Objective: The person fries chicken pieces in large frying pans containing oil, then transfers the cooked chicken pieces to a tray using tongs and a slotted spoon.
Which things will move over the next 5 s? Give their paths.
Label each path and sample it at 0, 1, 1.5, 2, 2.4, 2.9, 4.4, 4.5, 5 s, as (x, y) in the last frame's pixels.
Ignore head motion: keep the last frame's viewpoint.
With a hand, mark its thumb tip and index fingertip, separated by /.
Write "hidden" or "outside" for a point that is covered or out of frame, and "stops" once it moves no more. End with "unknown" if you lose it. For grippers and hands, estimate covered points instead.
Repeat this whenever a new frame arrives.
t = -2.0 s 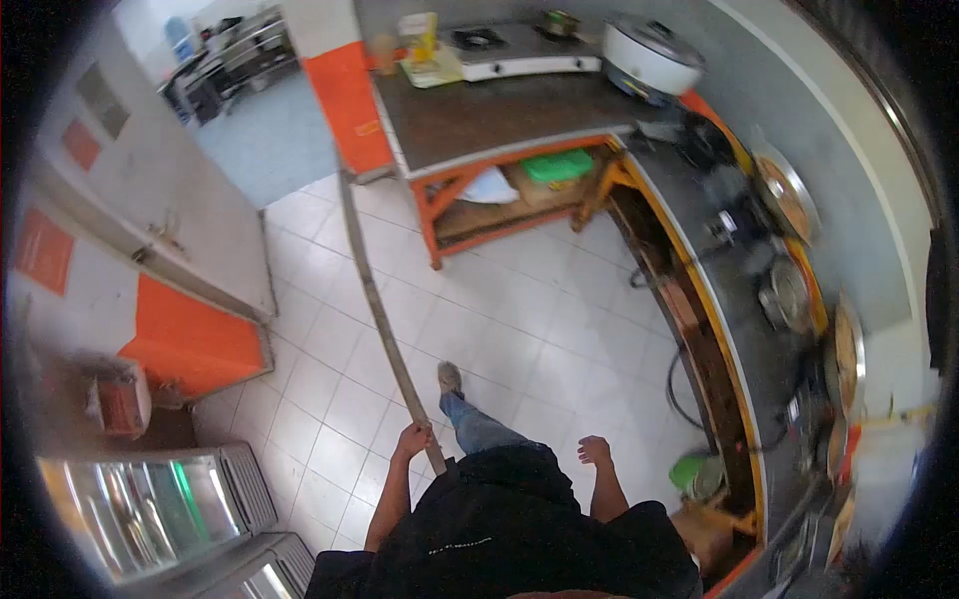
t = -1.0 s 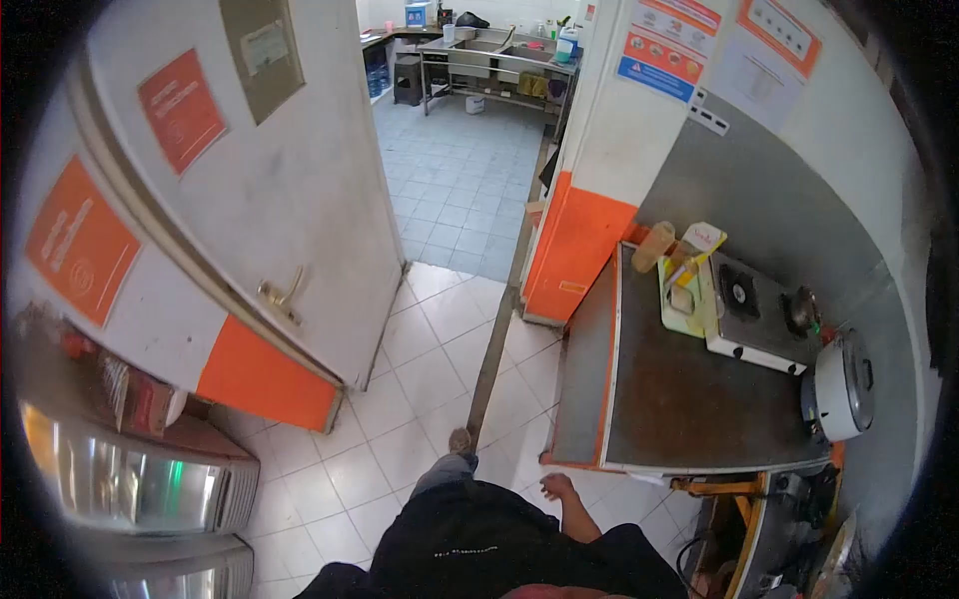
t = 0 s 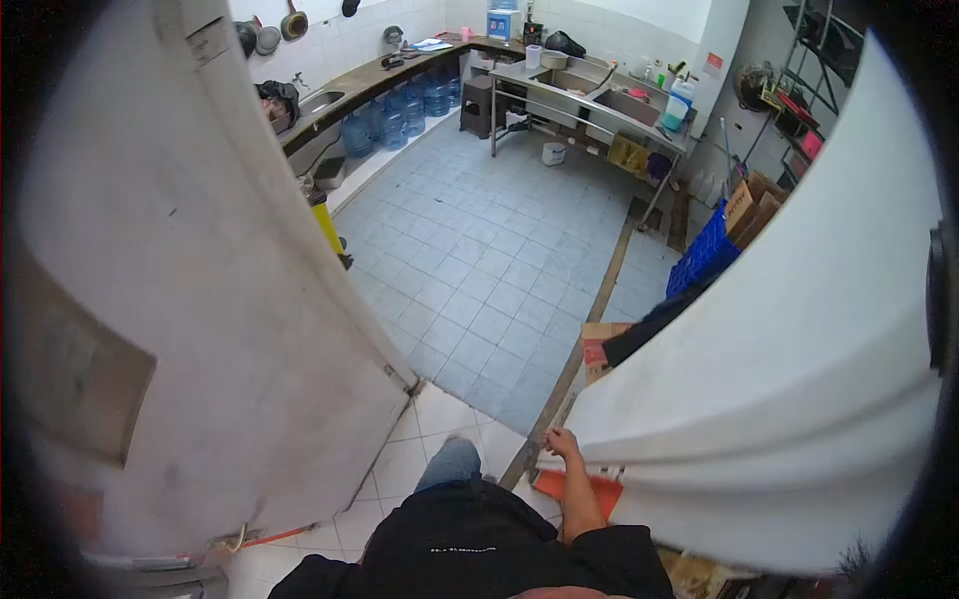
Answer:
yellow cleaning cloth: (628, 154) (628, 154) (628, 154) (628, 154) (628, 154) (625, 154) (469, 227) (445, 255) (417, 357)
left hand: (386, 513)/(387, 521) (521, 221)/(516, 229) (530, 210)/(528, 217) (562, 123)/(561, 127) (574, 163)/(574, 169) (602, 154)/(603, 160) (591, 280)/(592, 282) (585, 289)/(586, 289) (528, 425)/(533, 420)
right hand: (546, 430)/(544, 435) (606, 285)/(603, 288) (621, 167)/(619, 170) (632, 144)/(632, 145) (644, 149)/(645, 155) (642, 159)/(641, 162) (473, 233)/(467, 237) (453, 250)/(448, 252) (410, 341)/(403, 340)

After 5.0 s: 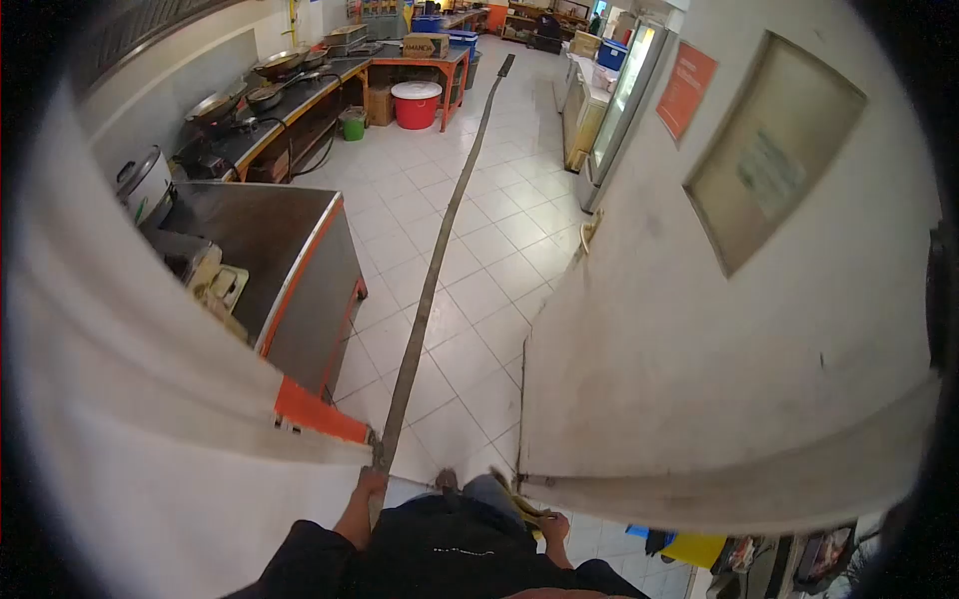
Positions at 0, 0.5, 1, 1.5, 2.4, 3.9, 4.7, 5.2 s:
yellow cleaning cloth: (524, 505) (510, 328) (496, 203) (479, 175) (405, 72) (352, 59) (356, 60) (343, 57)
left hand: (387, 479)/(384, 485) (402, 310)/(400, 315) (401, 295)/(403, 303) (383, 142)/(382, 146) (381, 131)/(382, 135) (367, 72)/(368, 76) (379, 88)/(381, 91) (371, 80)/(372, 83)
right hand: (539, 514)/(547, 512) (531, 358)/(540, 362) (502, 197)/(507, 196) (477, 162)/(482, 163) (410, 67)/(410, 66) (354, 60)/(351, 58) (355, 56)/(354, 58) (343, 57)/(342, 56)

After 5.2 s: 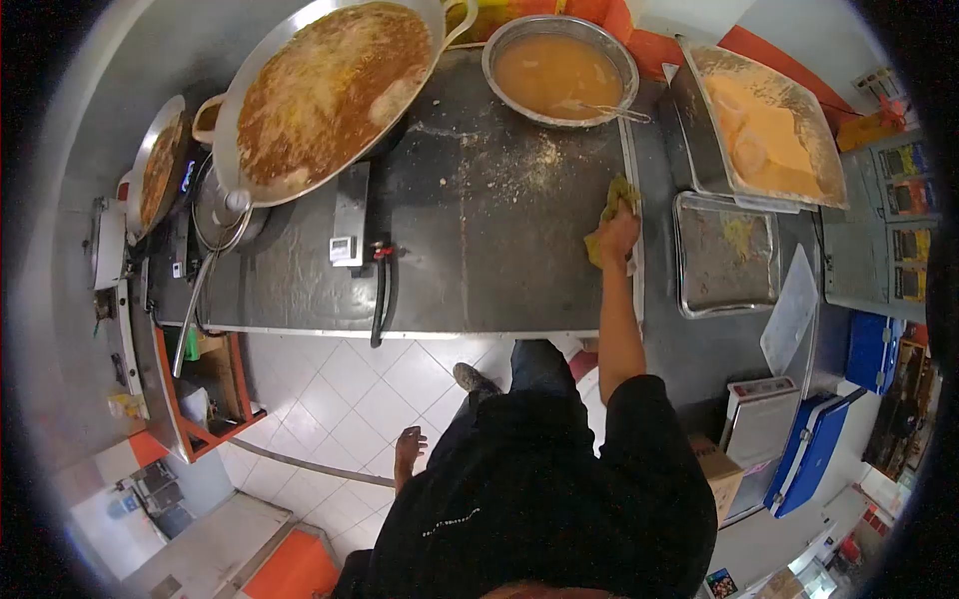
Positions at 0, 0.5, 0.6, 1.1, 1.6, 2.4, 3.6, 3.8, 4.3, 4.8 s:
yellow cleaning cloth: (614, 213) (592, 164) (567, 163) (484, 108) (462, 119) (437, 353) (434, 171) (441, 292) (508, 144) (447, 353)
left hand: (416, 431)/(419, 428) (455, 439)/(456, 438) (464, 438)/(463, 436) (465, 451)/(471, 447) (495, 478)/(498, 476) (485, 490)/(484, 486) (482, 471)/(485, 469) (475, 455)/(479, 454) (467, 458)/(471, 457) (466, 457)/(469, 453)
right hand: (610, 215)/(620, 203) (572, 167)/(579, 158) (545, 175)/(549, 167) (458, 110)/(467, 104) (429, 137)/(414, 130) (446, 354)/(423, 359) (450, 179)/(425, 175) (449, 304)/(428, 306) (515, 153)/(506, 132) (458, 352)/(430, 348)

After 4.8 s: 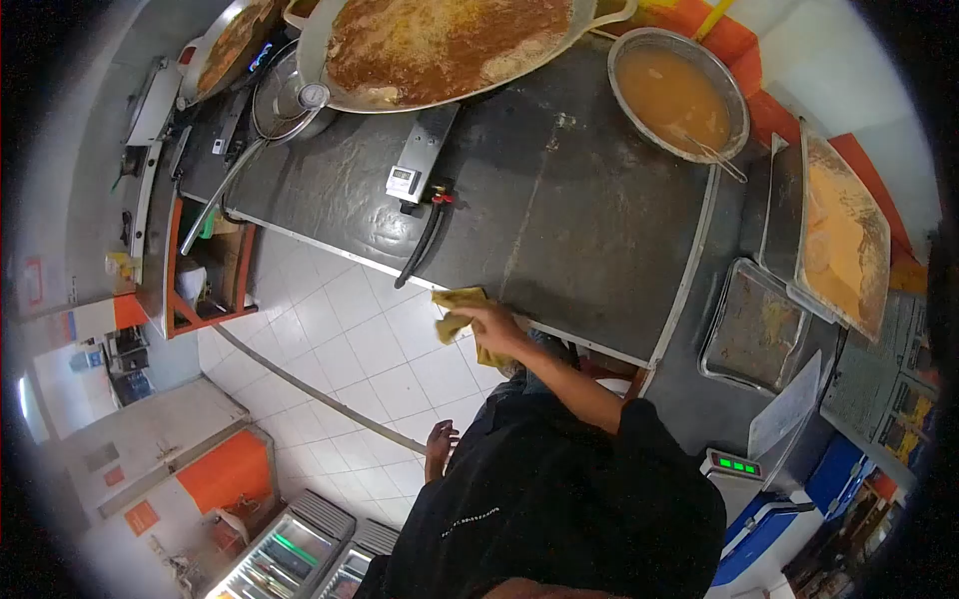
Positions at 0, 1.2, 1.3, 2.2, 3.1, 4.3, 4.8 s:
yellow cleaning cloth: (474, 322) (668, 361) (673, 346) (707, 203) (415, 323) (301, 217) (254, 253)
left hand: (448, 425)/(451, 421) (444, 439)/(443, 432) (441, 432)/(441, 425) (421, 417)/(424, 416) (384, 447)/(387, 444) (265, 374)/(272, 373) (262, 369)/(269, 370)
right hand: (485, 325)/(459, 311) (676, 371)/(696, 365) (667, 358)/(688, 351) (714, 179)/(722, 172) (381, 337)/(372, 315) (269, 218)/(259, 197) (216, 246)/(216, 235)

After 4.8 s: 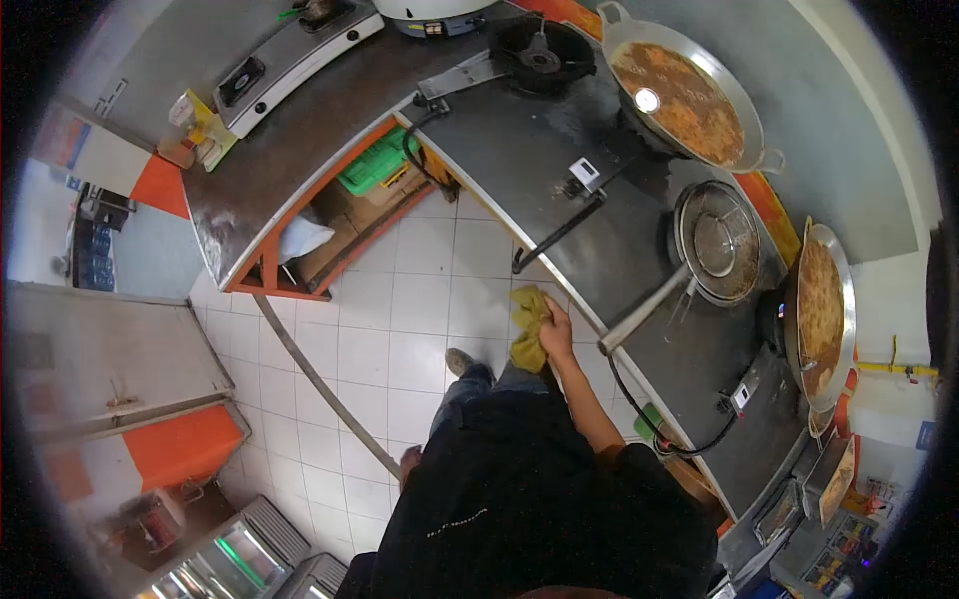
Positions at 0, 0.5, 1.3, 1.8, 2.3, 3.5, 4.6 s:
yellow cleaning cloth: (529, 328) (552, 219) (501, 158) (305, 239) (229, 187) (229, 187) hidden
left hand: (417, 444)/(418, 444) (331, 381)/(334, 381) (285, 343)/(293, 347) (263, 401)/(269, 401) (199, 394)/(202, 391) (124, 305)/(127, 306) (120, 227)/(122, 228)
right hand: (541, 313)/(544, 296) (532, 203)/(550, 195) (490, 147)/(487, 139) (265, 222)/(260, 214) (177, 248)/(179, 248) (173, 253)/(177, 257) (147, 179)/(148, 180)

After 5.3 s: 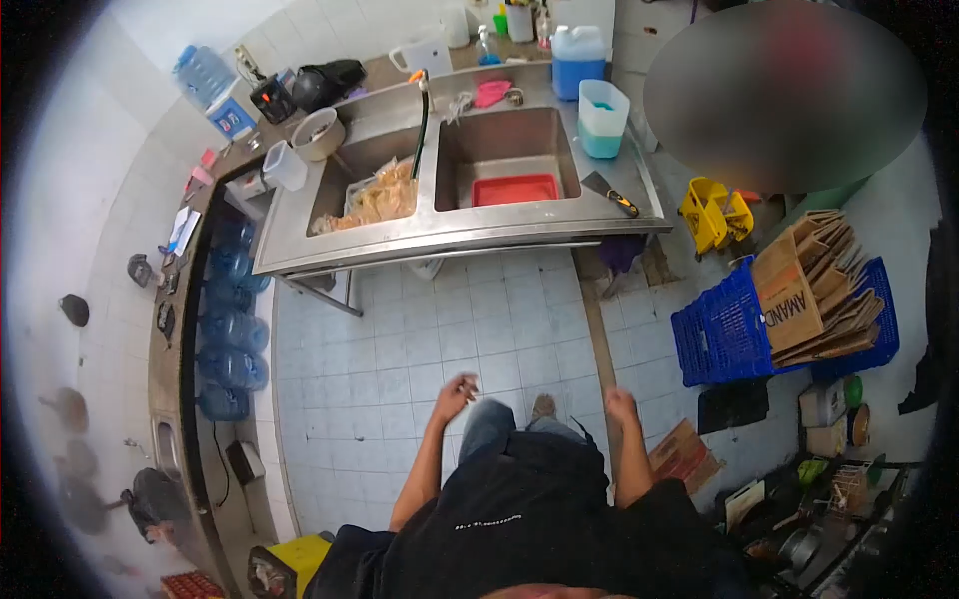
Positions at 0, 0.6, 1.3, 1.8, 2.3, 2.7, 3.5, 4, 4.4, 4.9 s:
dark green faucet hose: (421, 135) (421, 135) (421, 135) (422, 133) (444, 129) (441, 123) (450, 120) stops
orange tap handle: (415, 76) (415, 76) (421, 67) (416, 75) (416, 75) (416, 75) (416, 75) (417, 78) (416, 83) (412, 97)
left hand: (471, 383)/(475, 379) (410, 99)/(404, 98) (431, 62)/(423, 66) (421, 131)/(424, 135) (448, 128)/(439, 135) (445, 107)/(446, 114) (430, 99)/(420, 101) (425, 67)/(412, 75) (426, 65)/(413, 75) (475, 164)/(481, 167)
right hand: (607, 393)/(607, 400) (548, 372)/(545, 379) (539, 304)/(540, 306) (539, 288)/(540, 291) (535, 289)/(534, 288) (503, 181)/(499, 187) (488, 158)/(485, 162) (479, 157)/(476, 164) (491, 150)/(482, 159) (489, 153)/(482, 166)

